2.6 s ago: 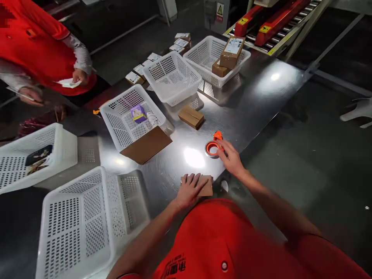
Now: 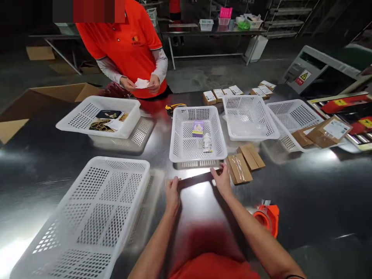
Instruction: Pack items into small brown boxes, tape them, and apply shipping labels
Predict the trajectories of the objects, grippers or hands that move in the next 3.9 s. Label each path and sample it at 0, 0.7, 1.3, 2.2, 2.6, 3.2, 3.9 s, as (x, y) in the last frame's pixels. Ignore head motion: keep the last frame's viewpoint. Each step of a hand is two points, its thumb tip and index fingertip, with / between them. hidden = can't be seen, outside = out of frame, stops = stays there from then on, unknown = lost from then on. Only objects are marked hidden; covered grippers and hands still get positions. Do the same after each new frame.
small brown cardboard box: (198, 179) (197, 205) (201, 209) (191, 212) (195, 210) stops
small purple product box: (198, 129) (198, 129) (198, 129) (198, 129) (198, 129) (195, 160) (198, 206)
left hand: (178, 176)/(179, 181) (180, 194)/(185, 188) (187, 207)/(183, 202) (170, 209)/(176, 200) (180, 206)/(184, 195) (181, 202)/(189, 194) (184, 198)/(192, 192)
right hand: (212, 168)/(219, 163) (200, 218)/(217, 189) (215, 219)/(208, 208) (190, 215)/(191, 209) (193, 145)/(194, 139) (197, 168)/(194, 150) (202, 223)/(196, 206)

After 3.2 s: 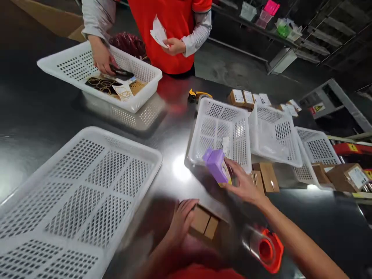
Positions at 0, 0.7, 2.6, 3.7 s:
small brown cardboard box: (206, 223) (206, 225) (229, 247) (233, 270)
orange tape dispenser: (267, 249) (267, 249) hidden (247, 274)
small purple product box: (218, 167) (206, 219) hidden hidden
left hand: (191, 210)/(199, 202) (197, 208)/(203, 200) (228, 233)/(225, 213) (245, 247)/(238, 253)
right hand: (224, 181)/(225, 157) (212, 243)/(208, 221) unknown

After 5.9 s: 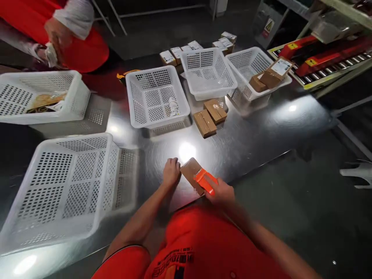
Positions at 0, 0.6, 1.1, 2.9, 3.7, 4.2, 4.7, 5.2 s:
small brown cardboard box: (194, 174) (197, 176) (200, 177) (208, 171) (191, 187) (172, 166) (175, 151) (176, 151)
orange tape dispenser: (206, 182) (221, 199) (233, 221) (231, 228) (235, 168) stops
left hand: (181, 160)/(181, 158) (191, 182)/(200, 161) (192, 184)/(201, 161) (203, 178)/(205, 167) (180, 182)/(195, 182) (169, 169)/(174, 166) (176, 158)/(167, 150) (148, 139)/(146, 131)
right hand: (208, 188)/(207, 175) (221, 209)/(218, 192) (233, 230)/(231, 211) (232, 210)/(232, 209) (197, 177)/(187, 157) (170, 170)/(165, 156) (176, 138)/(172, 134) (162, 126)/(161, 121)

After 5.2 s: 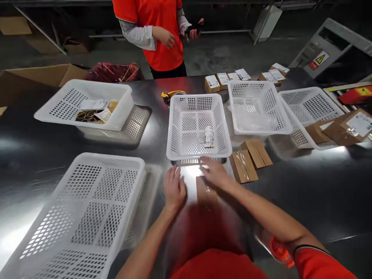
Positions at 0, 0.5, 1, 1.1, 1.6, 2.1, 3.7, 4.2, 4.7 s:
bundle of white shipping labels: (209, 137) (210, 144) (182, 190) (180, 197) (150, 223) (157, 219) (157, 219) (157, 220) (171, 227)
left hand: (182, 179)/(182, 168) (198, 167)/(200, 159) (184, 186)/(189, 179) (177, 196)/(184, 189) (145, 222)/(150, 225) (168, 232)/(167, 241) (92, 129)/(102, 131) unknown
right hand: (200, 165)/(198, 157) (207, 132)/(206, 130) (196, 218)/(188, 214) (190, 227)/(190, 222) (190, 172)/(190, 174) (203, 144)/(203, 144) (187, 237)/(194, 218) (168, 220)/(166, 206) (178, 220)/(180, 220)

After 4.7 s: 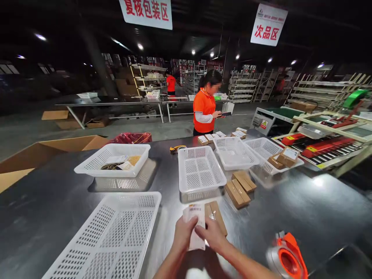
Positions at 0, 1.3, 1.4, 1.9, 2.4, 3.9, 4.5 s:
small brown cardboard box: (237, 194) (237, 194) (237, 194) (237, 194) (237, 194) (237, 194) (239, 186)
bundle of white shipping labels: (195, 225) (252, 249) (260, 252) (254, 263) (235, 266) (236, 253) (238, 235)
white shipping label: hidden hidden hidden hidden (209, 225) (208, 219) (196, 216)
right hand: (198, 225)/(199, 228) (240, 204)/(230, 204) (244, 217)/(235, 212) (240, 236)/(243, 239) (215, 208)/(213, 201) (226, 221)/(226, 222) (237, 196)/(230, 191)

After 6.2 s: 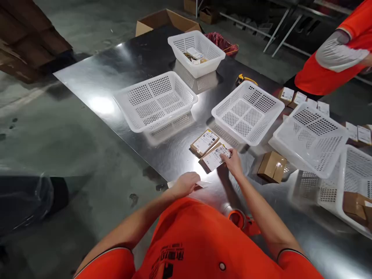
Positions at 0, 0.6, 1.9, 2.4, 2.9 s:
bundle of white shipping labels: (195, 184) (182, 181) (199, 185) (196, 184) (207, 190)
white shipping label: (216, 157) (213, 149) stops
white shipping label: hidden hidden hidden (216, 168) (222, 159)
left hand: (196, 182)/(199, 183) (201, 174)/(202, 176) (203, 173)/(198, 178) (201, 177)/(195, 181) (209, 190)/(206, 189)
right hand: (221, 154)/(226, 152) (225, 151)/(233, 143) (212, 168)/(211, 166) (230, 163)/(228, 167) (226, 154)/(229, 153)

